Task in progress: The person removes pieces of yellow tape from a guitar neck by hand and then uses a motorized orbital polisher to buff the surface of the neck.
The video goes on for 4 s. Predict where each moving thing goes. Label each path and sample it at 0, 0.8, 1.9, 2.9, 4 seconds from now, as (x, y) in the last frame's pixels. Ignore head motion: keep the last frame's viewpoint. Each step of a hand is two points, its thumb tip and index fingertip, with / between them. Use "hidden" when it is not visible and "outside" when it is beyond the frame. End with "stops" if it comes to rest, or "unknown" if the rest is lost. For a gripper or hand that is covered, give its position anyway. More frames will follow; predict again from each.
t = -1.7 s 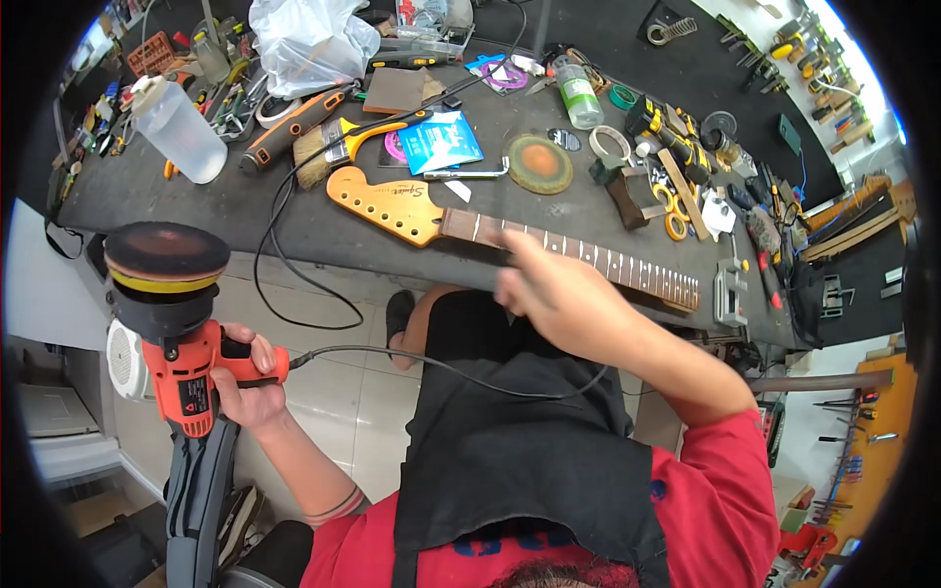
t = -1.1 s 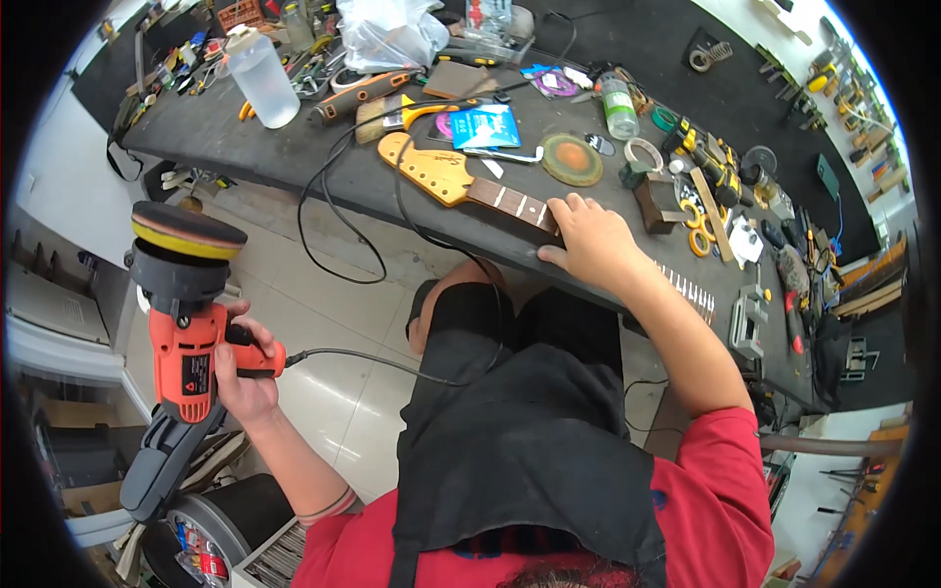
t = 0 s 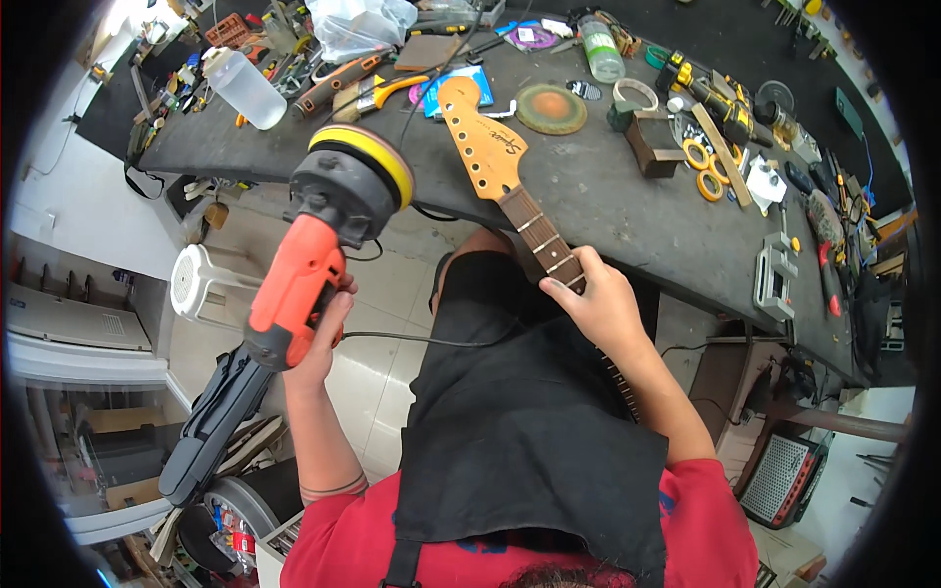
orange orbital polisher: (316, 243) (450, 237) (462, 265) (408, 218) (463, 193)
wooden guitar neck: (553, 254) (551, 275) (557, 277) (565, 269) (558, 275)
left hand: (341, 295)/(323, 263) (439, 277)/(427, 214) (445, 299)/(425, 224) (399, 270)/(394, 209) (437, 230)/(443, 192)
right hand: (545, 284)/(569, 263) (534, 287)/(556, 286) (536, 288)/(553, 284) (542, 276)/(549, 280) (534, 273)/(542, 273)

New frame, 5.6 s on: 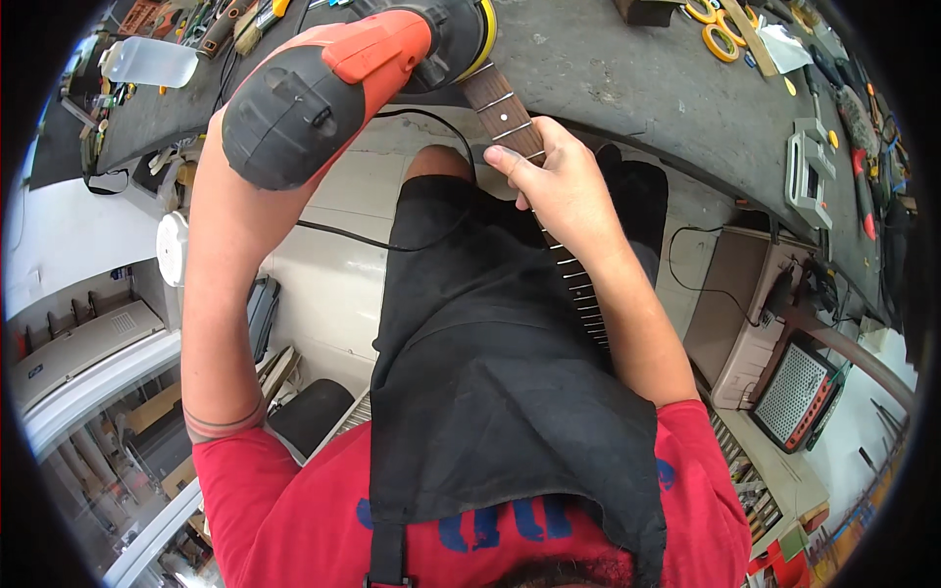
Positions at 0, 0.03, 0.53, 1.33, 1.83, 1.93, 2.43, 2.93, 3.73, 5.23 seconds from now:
orange orbital polisher: (368, 71) (368, 71) (376, 67) (402, 81) (399, 88) (397, 87) (377, 106) (378, 127) (292, 111) (371, 117)
wooden guitar neck: (523, 150) (524, 150) (520, 151) (518, 149) (517, 148) (518, 150) (522, 147) (523, 150) (527, 153) (524, 174)
left hand: (346, 132)/(355, 50) (345, 131)/(354, 48) (333, 131)/(332, 73) (325, 149)/(312, 91) (322, 155)/(310, 101) (322, 156)/(312, 102) (350, 154)/(357, 82) (341, 172)/(355, 91) (284, 177)/(259, 110) (333, 166)/(343, 91)
right hand: (487, 153)/(506, 148) (488, 153)/(506, 148) (486, 153)/(509, 143) (487, 152)/(515, 140) (486, 153)/(515, 142) (486, 152)/(515, 141) (488, 152)/(506, 140) (489, 150)/(503, 146) (561, 275)/(564, 257) (544, 268)/(542, 263)

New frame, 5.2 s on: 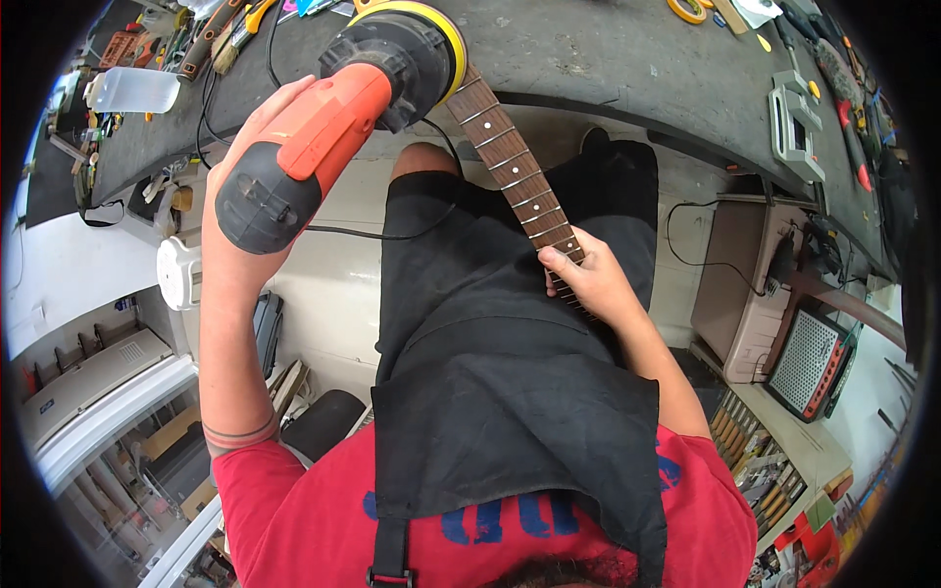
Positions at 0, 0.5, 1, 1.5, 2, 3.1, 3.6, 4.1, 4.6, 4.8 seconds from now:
orange orbital polisher: (346, 112) (351, 109) (354, 100) (364, 98) (359, 94) (356, 141) (356, 144) (360, 137) (365, 126) (367, 130)
left hand: (314, 163)/(316, 88) (319, 168)/(319, 91) (318, 155)/(325, 81) (319, 152)/(333, 74) (319, 149)/(332, 69) (333, 190)/(332, 110) (337, 194)/(329, 113) (327, 192)/(333, 114) (319, 189)/(323, 120) (300, 194)/(296, 145)

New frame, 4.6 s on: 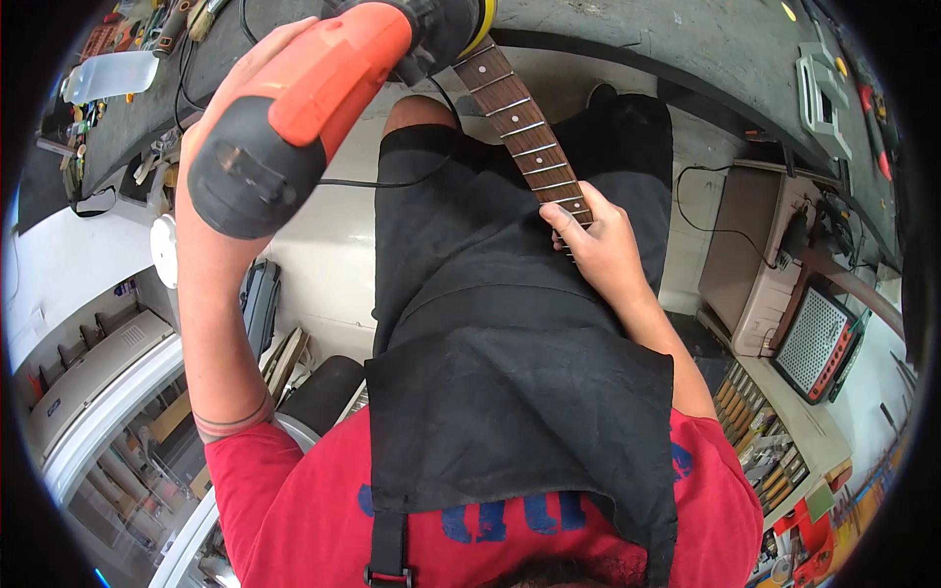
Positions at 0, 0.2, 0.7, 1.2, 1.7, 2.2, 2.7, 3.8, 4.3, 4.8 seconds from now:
orange orbital polisher: (343, 73) (347, 80) (364, 82) (358, 74) (358, 70) (361, 108) (370, 123) (461, 18) outside outside
wooden guitar neck: (513, 112) (512, 111) (511, 114) (512, 114) (513, 112) (513, 111) (517, 114) (490, 78) (507, 14) (489, 10)
left hand: (294, 148)/(293, 71) (275, 156)/(267, 103) (322, 142)/(327, 51) (318, 138)/(320, 38) (321, 142)/(313, 57) (331, 157)/(322, 64) (340, 168)/(328, 76) (455, 101)/(477, 56) (377, 37)/outside (358, 56)/(391, 14)
right hand: (541, 207)/(547, 203) (539, 207)/(548, 204) (539, 208)/(548, 202) (540, 208)/(549, 202) (540, 208)/(548, 201) (539, 205)/(542, 199) (539, 209)/(542, 206) (552, 238)/(587, 181) (677, 129)/(670, 49) unknown

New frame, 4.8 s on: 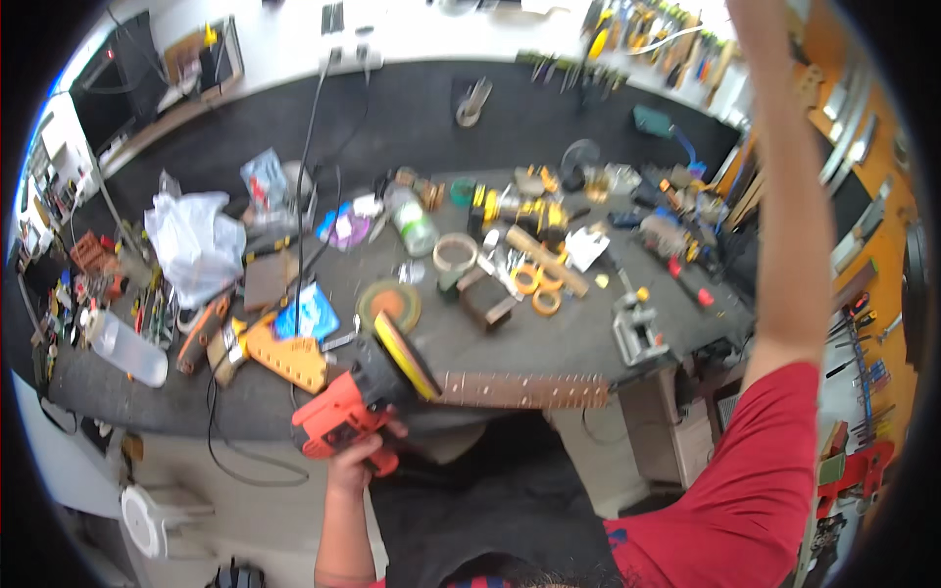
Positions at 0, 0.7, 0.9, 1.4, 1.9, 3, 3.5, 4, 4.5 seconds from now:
orange orbital polisher: (360, 397) (298, 402) (287, 402) (290, 400) (292, 398) (299, 399) (300, 399) (235, 414) (255, 460)
wooden guitar neck: (444, 387) (444, 387) (444, 387) (444, 387) (444, 387) (444, 387) (444, 387) (444, 387) (422, 424)
left hand: (372, 443)/(379, 409) (315, 443)/(334, 432) (301, 444)/(323, 423) (306, 445)/(325, 415) (305, 443)/(323, 418) (308, 447)/(333, 420) (311, 443)/(332, 418) (266, 453)/(261, 413) (279, 510)/(259, 482)
right hand: outside (492, 178)/(502, 159) (489, 186)/(498, 166) (485, 206)/(493, 178) (482, 220)/(488, 186) (479, 235)/(480, 188) (489, 244)/(483, 185) (519, 400)/(504, 344) (500, 486)/(518, 452)

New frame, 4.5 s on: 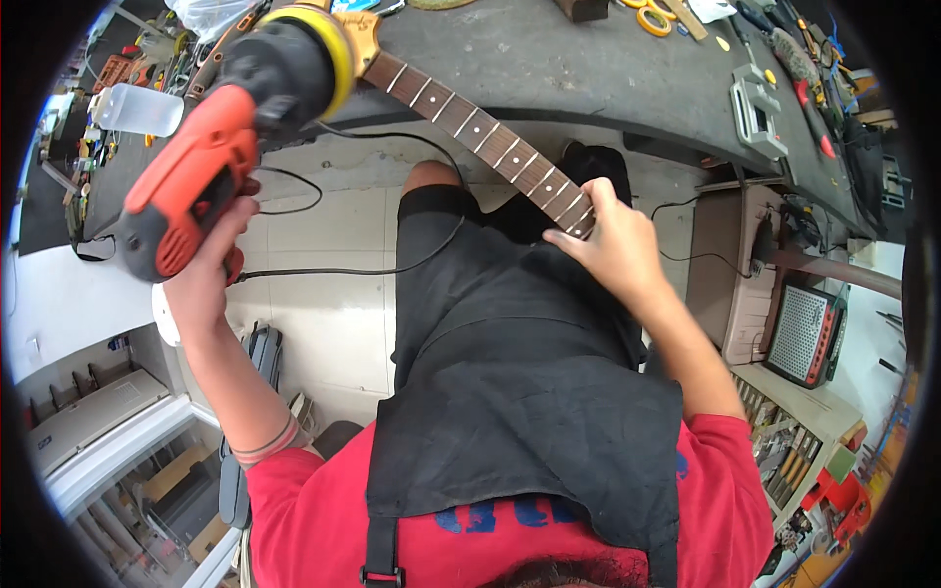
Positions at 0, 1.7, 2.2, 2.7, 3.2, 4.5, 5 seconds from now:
orange orbital polisher: (228, 140) (402, 160) (400, 162) (404, 163) (393, 177) (402, 209) (409, 203)
wooden guitar neck: (470, 125) (495, 182) (495, 182) (495, 183) (496, 181) (506, 185) (504, 189)
left hand: (243, 206)/(230, 173) (355, 211)/(353, 154) (375, 207)/(368, 156) (366, 215)/(372, 144) (373, 218)/(378, 156) (383, 241)/(377, 174) (394, 240)/(391, 169)
right hand: (552, 232)/(586, 193) (514, 242)/(537, 223) stops

